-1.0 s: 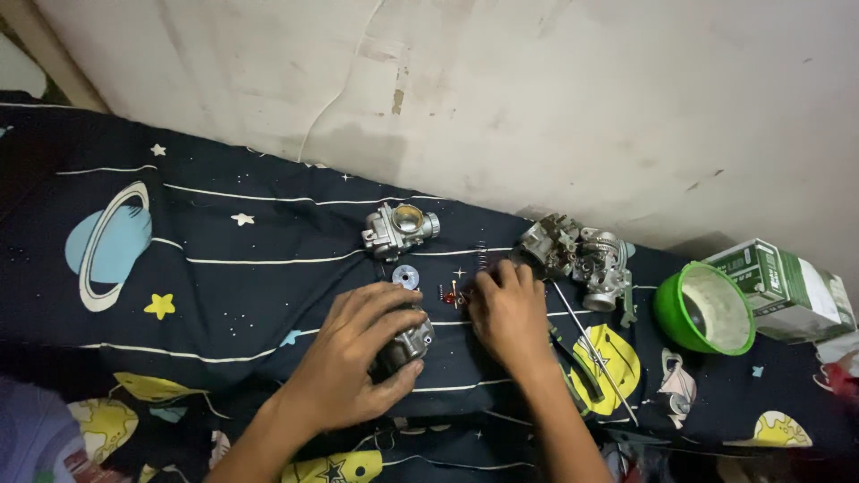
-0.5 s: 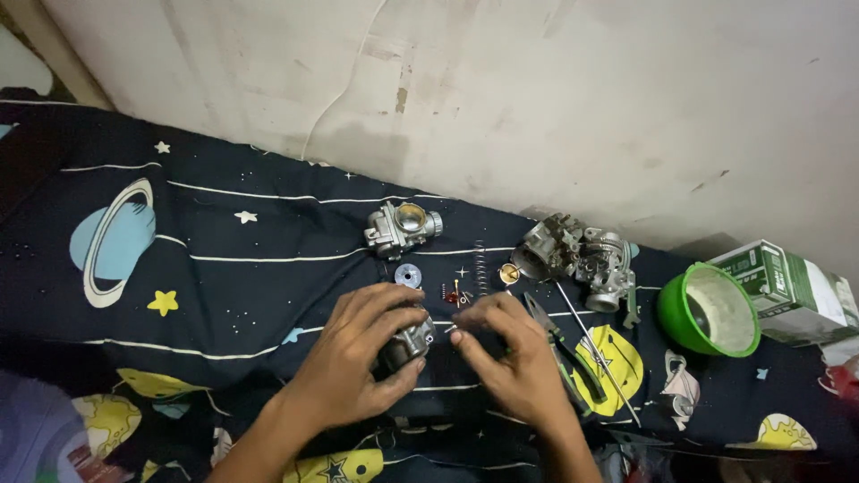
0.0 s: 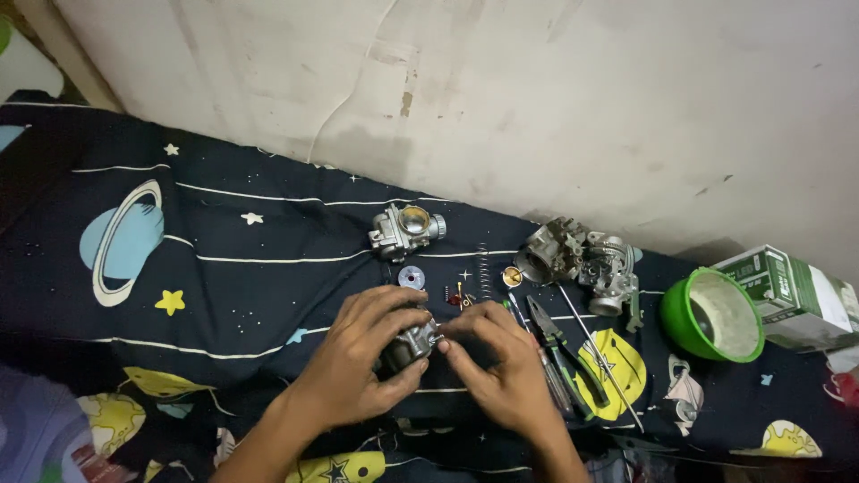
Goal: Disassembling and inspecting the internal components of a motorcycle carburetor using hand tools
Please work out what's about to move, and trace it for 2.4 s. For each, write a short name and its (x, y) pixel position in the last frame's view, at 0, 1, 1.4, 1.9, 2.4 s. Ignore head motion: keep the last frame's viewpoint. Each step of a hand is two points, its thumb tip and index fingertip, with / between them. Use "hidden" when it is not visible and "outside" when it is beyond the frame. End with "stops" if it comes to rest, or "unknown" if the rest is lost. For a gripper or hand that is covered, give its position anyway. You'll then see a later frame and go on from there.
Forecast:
green and black screwdriver: (511, 313) (511, 313) (511, 313) (524, 336) (525, 330)
right hand: (443, 343)/(439, 333) (443, 353)/(439, 338) (481, 363)/(487, 337) (504, 352)/(525, 327) (510, 344)/(533, 319)

